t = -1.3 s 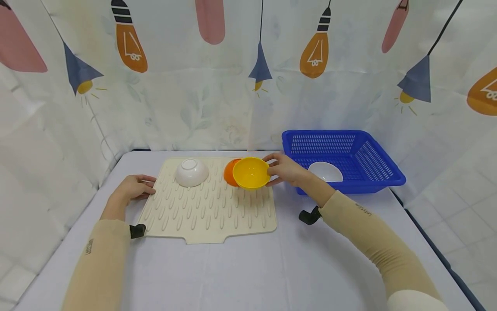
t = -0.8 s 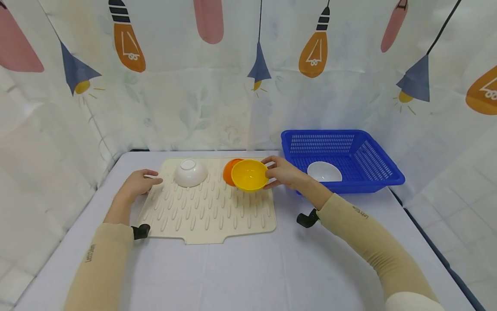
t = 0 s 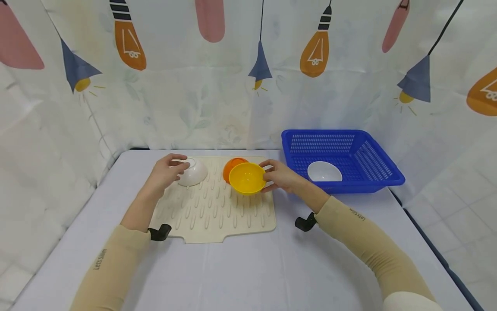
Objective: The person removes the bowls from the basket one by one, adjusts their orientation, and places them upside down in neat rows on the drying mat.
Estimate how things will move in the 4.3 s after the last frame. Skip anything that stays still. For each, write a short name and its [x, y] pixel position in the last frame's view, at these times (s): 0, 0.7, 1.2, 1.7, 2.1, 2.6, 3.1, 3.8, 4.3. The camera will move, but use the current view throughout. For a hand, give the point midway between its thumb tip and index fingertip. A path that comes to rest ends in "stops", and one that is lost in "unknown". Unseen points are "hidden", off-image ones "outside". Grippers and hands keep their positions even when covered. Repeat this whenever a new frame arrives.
left hand: [178, 160] [217, 173] [224, 173] [223, 170] [223, 172] [225, 175] [224, 178] [223, 184] [226, 193]

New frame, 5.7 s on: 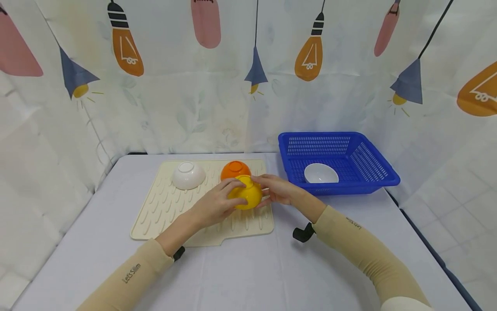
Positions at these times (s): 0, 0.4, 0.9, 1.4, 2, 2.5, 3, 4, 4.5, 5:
yellow bowl: [245, 192] [245, 193] [244, 193] [243, 193] [243, 193] [241, 191] [240, 191] [239, 191] [236, 192] [226, 194]
left hand: [233, 208] [235, 208] [236, 200] [236, 197] [235, 196] [233, 193] [232, 194] [230, 193] [227, 195] [215, 196]
right hand: [243, 181] [243, 183] [243, 184] [242, 184] [242, 182] [242, 188] [243, 186] [238, 190] [235, 194] [223, 195]

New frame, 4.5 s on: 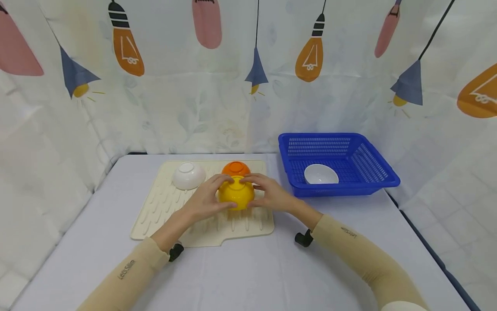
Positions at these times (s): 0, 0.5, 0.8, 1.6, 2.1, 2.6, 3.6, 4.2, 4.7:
yellow bowl: [236, 193] [226, 195] [218, 196] [196, 201] [186, 204] [178, 206] stops
left hand: [227, 195] [215, 196] [207, 198] [183, 201] [172, 204] [164, 207] [166, 204] [161, 191] [149, 187]
right hand: [235, 194] [223, 196] [214, 198] [190, 202] [179, 205] [172, 207] [182, 204] [192, 206] [199, 206]

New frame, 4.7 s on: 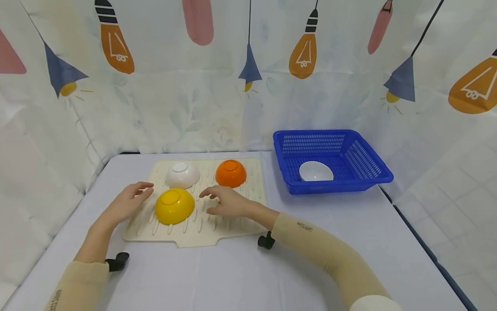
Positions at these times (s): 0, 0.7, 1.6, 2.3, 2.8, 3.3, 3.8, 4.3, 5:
left hand: [141, 188] [129, 191] [128, 199] stops
right hand: [194, 206] [204, 203] [222, 183] [254, 152] [279, 146] [295, 145] [303, 150] [311, 158] [315, 166]

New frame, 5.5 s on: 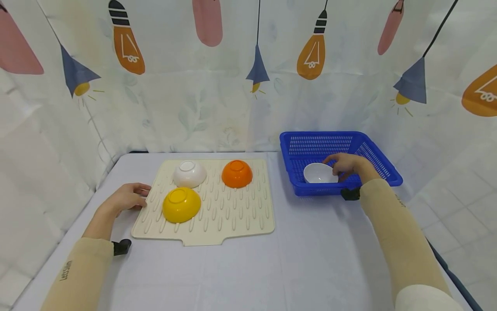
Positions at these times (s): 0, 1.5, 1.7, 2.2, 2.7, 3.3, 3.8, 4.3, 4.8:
white bowl: [321, 175] [315, 160] [312, 158] [304, 159] [293, 162] [281, 168] [274, 169] [266, 173] [258, 177]
left hand: [137, 199] [137, 199] [137, 199] [137, 199] [138, 192] [147, 178] [166, 171] [188, 169] [212, 170]
right hand: [324, 170] [318, 155] [316, 153] [307, 153] [295, 156] [284, 161] [276, 163] [270, 166] [261, 170]

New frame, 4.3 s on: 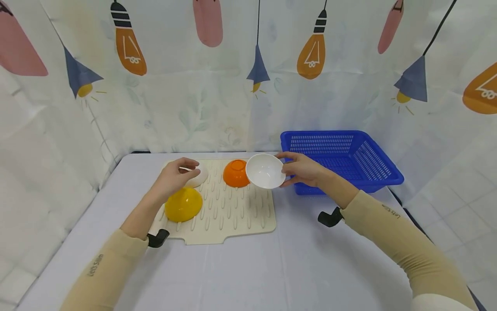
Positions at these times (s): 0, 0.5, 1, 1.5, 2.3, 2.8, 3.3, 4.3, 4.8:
white bowl: [266, 171] [257, 176] [251, 182] [247, 183] [248, 186] [248, 188] [248, 188] [251, 188] [252, 191]
left hand: [189, 168] [213, 170] [222, 171] [228, 173] [227, 176] [227, 176] [228, 178] [235, 195] [237, 203]
right hand: [270, 165] [262, 170] [255, 176] [252, 177] [250, 173] [251, 170] [250, 172] [251, 176] [250, 178]

